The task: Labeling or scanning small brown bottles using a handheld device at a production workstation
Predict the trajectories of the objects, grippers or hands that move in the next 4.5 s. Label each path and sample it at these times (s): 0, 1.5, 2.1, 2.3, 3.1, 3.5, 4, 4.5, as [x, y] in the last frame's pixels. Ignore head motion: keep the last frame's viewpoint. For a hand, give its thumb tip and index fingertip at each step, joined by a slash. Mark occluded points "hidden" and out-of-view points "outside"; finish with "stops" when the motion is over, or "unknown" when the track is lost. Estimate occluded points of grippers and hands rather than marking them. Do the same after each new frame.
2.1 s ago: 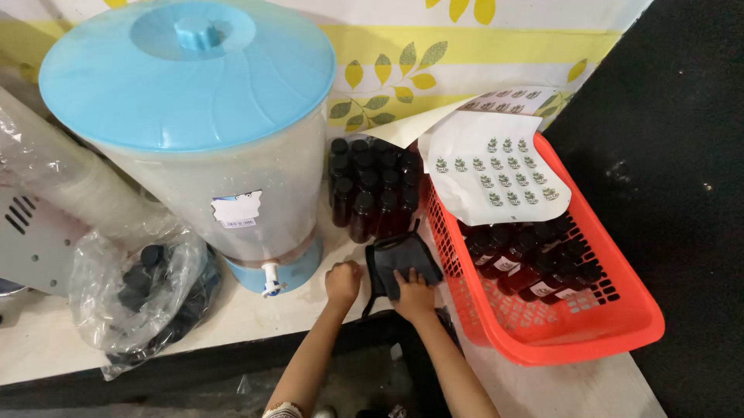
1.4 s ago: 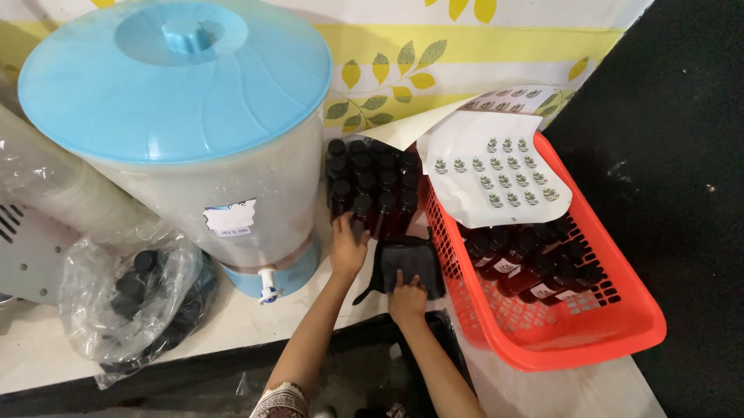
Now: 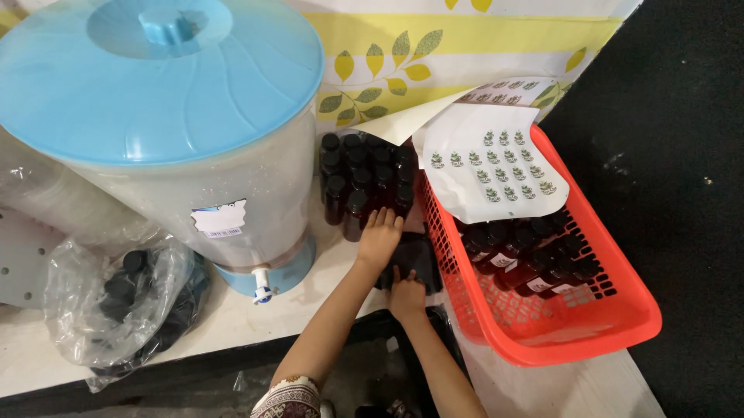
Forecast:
small brown bottle with black cap: [382, 218] [372, 241] [352, 264] [351, 264] [352, 267] [352, 266] [353, 266] [348, 271]
left hand: [392, 226]/[396, 223] [372, 259]/[374, 245] [356, 254]/[336, 234] [359, 261]/[341, 240] [365, 268]/[353, 242] [365, 284]/[343, 250] [361, 284]/[348, 259] [354, 286]/[339, 254]
right hand: [389, 290]/[399, 265] [394, 285]/[406, 279] [402, 276]/[412, 281] [391, 290]/[399, 272] [393, 291]/[402, 270] [394, 299]/[401, 273] [398, 251]/[397, 244] [439, 234]/[443, 228]

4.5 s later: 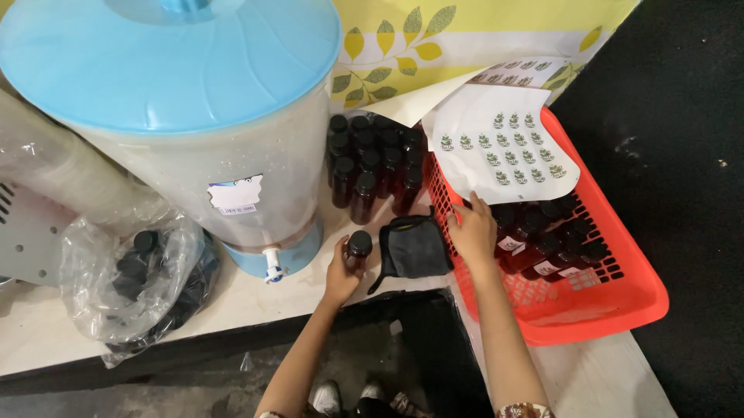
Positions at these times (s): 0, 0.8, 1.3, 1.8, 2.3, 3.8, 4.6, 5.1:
small brown bottle with black cap: [357, 252] [357, 253] [356, 255] [356, 256] [356, 254] [372, 257] [370, 256] [367, 252]
dark gray wiping cloth: [416, 247] [416, 247] [416, 247] [416, 247] [416, 247] [392, 267] [386, 250] [390, 267]
white sheet of green logo stickers: [500, 144] [503, 152] [505, 158] stops
left hand: [363, 267]/[348, 235] [364, 272]/[348, 239] [367, 273]/[350, 248] [367, 272]/[353, 256] [367, 273]/[353, 256] [353, 233]/[382, 241] [362, 231]/[380, 246] [358, 232]/[371, 234]
right hand: [449, 215]/[453, 209] [451, 218]/[450, 217] [458, 217]/[465, 202] [447, 222]/[452, 214] [403, 276]/[407, 264] [378, 270]/[377, 260] [376, 257]/[368, 236] [385, 261]/[387, 244]

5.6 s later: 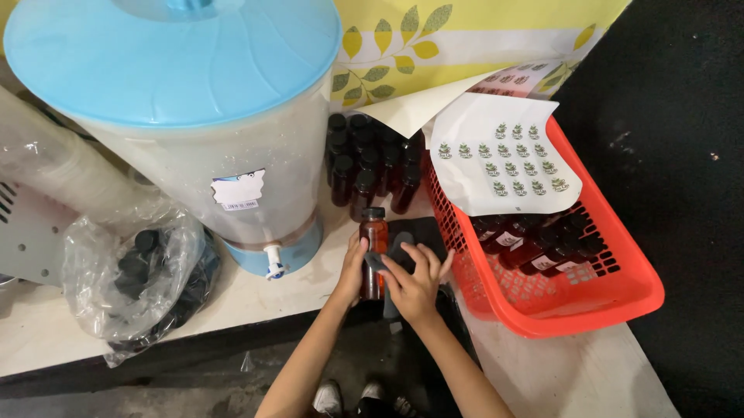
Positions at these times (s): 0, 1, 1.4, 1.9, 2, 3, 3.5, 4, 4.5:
dark gray wiping cloth: [394, 265] [394, 271] [397, 243] [396, 258] [392, 259] [394, 255] [398, 269] [395, 252] [392, 271]
left hand: [366, 238]/[376, 228] [355, 222]/[363, 222] [364, 227]/[388, 243] [351, 231]/[374, 241] [348, 226]/[368, 230] [370, 242]/[383, 248] [364, 232]/[385, 241] [366, 230]/[390, 238] [360, 228]/[374, 233]
right hand: [380, 265]/[382, 256] [384, 269]/[390, 267] [378, 244]/[381, 237] [391, 244]/[395, 249] [384, 255]/[388, 253] [378, 263]/[374, 247] [389, 271]/[392, 252] [384, 251]/[391, 243] [389, 254]/[397, 249]

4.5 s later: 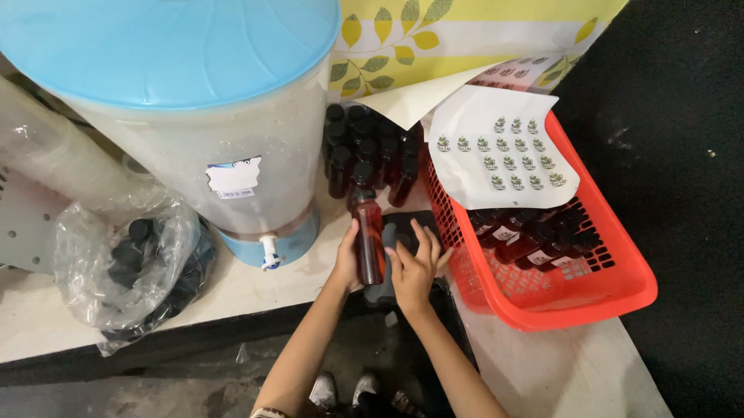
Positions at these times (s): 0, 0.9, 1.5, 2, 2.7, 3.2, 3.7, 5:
small brown bottle with black cap: [370, 238] [374, 243] [377, 243] [378, 251] [372, 251] [367, 243] [376, 253] [379, 245]
dark gray wiping cloth: [389, 262] [401, 239] [389, 242] [388, 244] [390, 235] [385, 269] [390, 243] [397, 234]
left hand: [357, 219]/[371, 226] [360, 216]/[385, 228] [366, 219]/[381, 216] [372, 236]/[380, 234] [370, 230]/[378, 237] [354, 226]/[364, 228] [369, 223]/[388, 232] [377, 221]/[390, 229]
right hand: [387, 246]/[394, 241] [389, 235]/[394, 229] [374, 246]/[371, 237] [373, 250]/[375, 237] [378, 230]/[382, 219] [369, 272]/[372, 259] [375, 239]/[384, 231] [384, 230]/[389, 219]

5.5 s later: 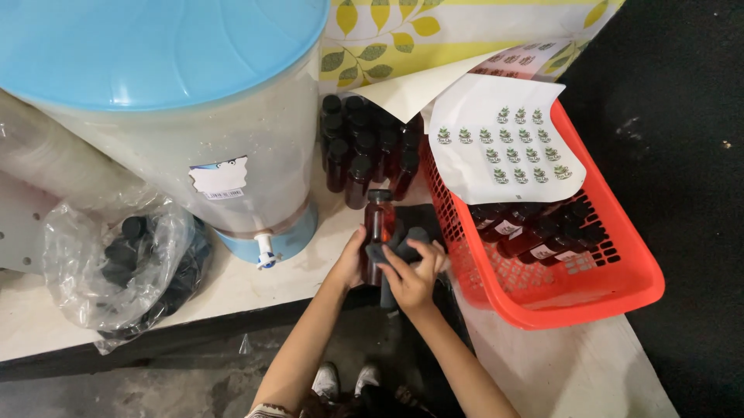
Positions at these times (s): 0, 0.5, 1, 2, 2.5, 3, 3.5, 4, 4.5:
small brown bottle with black cap: [378, 237] [388, 256] [384, 233] [378, 239] [378, 241] [375, 233] [376, 230] [385, 230] [385, 228]
dark gray wiping cloth: [396, 255] [408, 237] [408, 237] [397, 241] [393, 238] [396, 236] [393, 230] [404, 232] [408, 243]
left hand: [366, 221]/[388, 231] [391, 232]/[393, 232] [399, 255]/[386, 220] [392, 258]/[381, 222] [383, 256]/[383, 222] [390, 252]/[377, 219] [387, 240]/[376, 210] [394, 247]/[386, 217] [400, 244]/[386, 216]
right hand: [379, 261]/[384, 248] [399, 232]/[404, 218] [413, 223]/[416, 216] [392, 223]/[400, 222] [381, 249]/[385, 238] [392, 211]/[400, 210] [380, 231]/[385, 220] [400, 208]/[407, 207] [402, 231]/[406, 222]

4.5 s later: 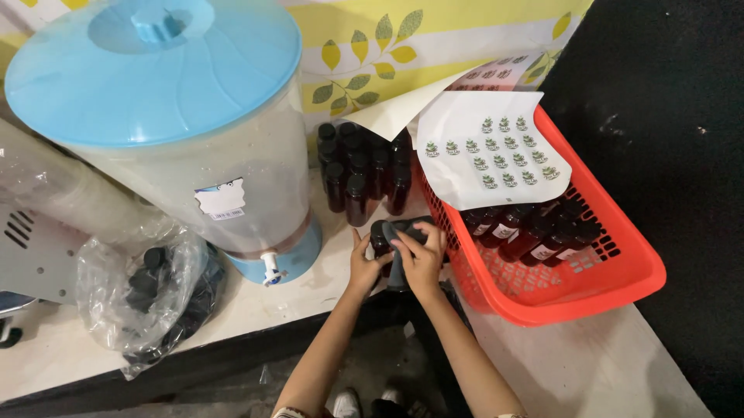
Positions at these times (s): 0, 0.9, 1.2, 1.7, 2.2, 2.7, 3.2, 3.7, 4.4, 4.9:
small brown bottle with black cap: [380, 239] [375, 238] [378, 237] [378, 236] [377, 214] [384, 221] [382, 224] [383, 226] [378, 236] [388, 255]
dark gray wiping cloth: [400, 250] [394, 263] [391, 259] [403, 256] [381, 287] [391, 285] [389, 288] [387, 283] [405, 250] [404, 253]
left hand: [396, 253]/[381, 228] [383, 234]/[375, 218] [378, 221]/[385, 230] [372, 216]/[379, 204] [378, 215]/[364, 184] [391, 223]/[377, 195] [391, 228]/[376, 198] [395, 231]/[381, 201] [375, 218]/[370, 206] [385, 235]/[394, 242]
right hand: [393, 239]/[396, 230] [386, 254]/[393, 252] [378, 250]/[384, 243] [404, 232]/[409, 237] [396, 238]/[389, 246] [400, 246]/[388, 246] [398, 250]/[387, 250] [394, 251]/[393, 247] [393, 252]/[396, 249] [405, 237]/[411, 239]

